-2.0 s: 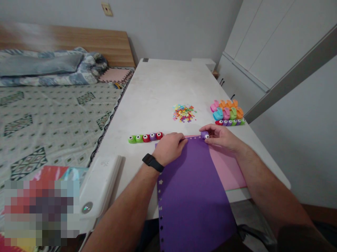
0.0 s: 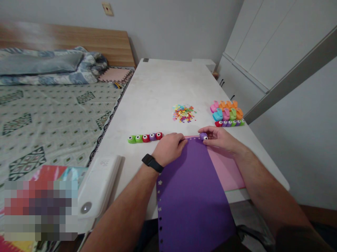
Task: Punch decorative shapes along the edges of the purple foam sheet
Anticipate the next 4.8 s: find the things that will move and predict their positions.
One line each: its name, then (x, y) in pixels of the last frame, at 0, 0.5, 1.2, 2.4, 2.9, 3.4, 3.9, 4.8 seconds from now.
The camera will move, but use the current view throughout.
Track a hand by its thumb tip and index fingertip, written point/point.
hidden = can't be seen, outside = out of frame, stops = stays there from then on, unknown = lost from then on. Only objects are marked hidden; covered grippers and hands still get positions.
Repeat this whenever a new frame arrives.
small purple craft punch: (203, 137) (203, 138) (203, 138) (204, 138) (204, 138) (204, 138) (204, 137) (208, 128)
right hand: (203, 144)/(199, 133) (203, 144)/(200, 134) (203, 144)/(199, 134) (203, 145)/(200, 135) (203, 145)/(200, 135) (202, 144)/(200, 136) (202, 143)/(200, 135) (209, 123)/(205, 124)

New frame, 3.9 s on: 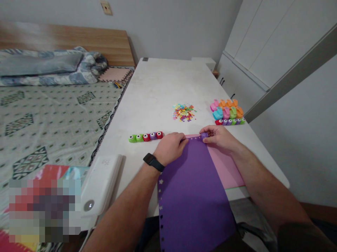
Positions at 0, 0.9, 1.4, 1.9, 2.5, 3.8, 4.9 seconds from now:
small purple craft punch: (204, 136) (208, 127) (208, 123) (196, 114) (198, 116) (221, 124) (221, 127)
right hand: (202, 142)/(200, 134) (209, 121)/(205, 123) (211, 117)/(205, 122) (196, 107)/(195, 114) (197, 109)/(197, 114) (222, 120)/(220, 123) (220, 127)/(222, 123)

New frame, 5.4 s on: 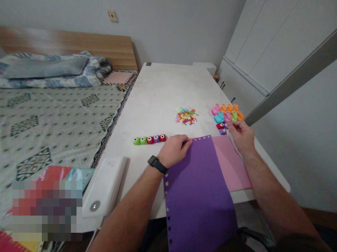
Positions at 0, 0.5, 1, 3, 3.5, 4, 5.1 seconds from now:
purple foam sheet: (199, 185) (206, 176) (213, 168) (210, 173) hidden hidden (214, 169)
small green craft punch: (136, 141) (136, 141) (136, 141) (136, 141) (136, 141) (138, 122) (194, 133)
left hand: (192, 141)/(190, 145) (188, 135)/(186, 141) (196, 144)/(189, 152) (190, 147)/(192, 145) unknown
right hand: (228, 124)/(228, 125) (214, 145)/(212, 144) (216, 140)/(219, 143) (137, 142)/(139, 135) (136, 142)/(135, 139) (139, 124)/(141, 121) (195, 138)/(193, 128)

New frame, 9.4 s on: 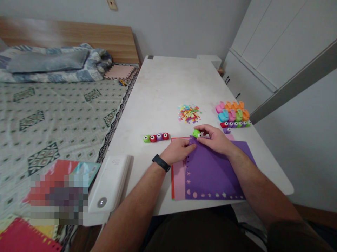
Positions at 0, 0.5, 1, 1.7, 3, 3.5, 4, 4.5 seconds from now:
right hand: (199, 139)/(194, 128) (199, 139)/(194, 128) (199, 139)/(194, 128) (196, 143)/(191, 133) stops

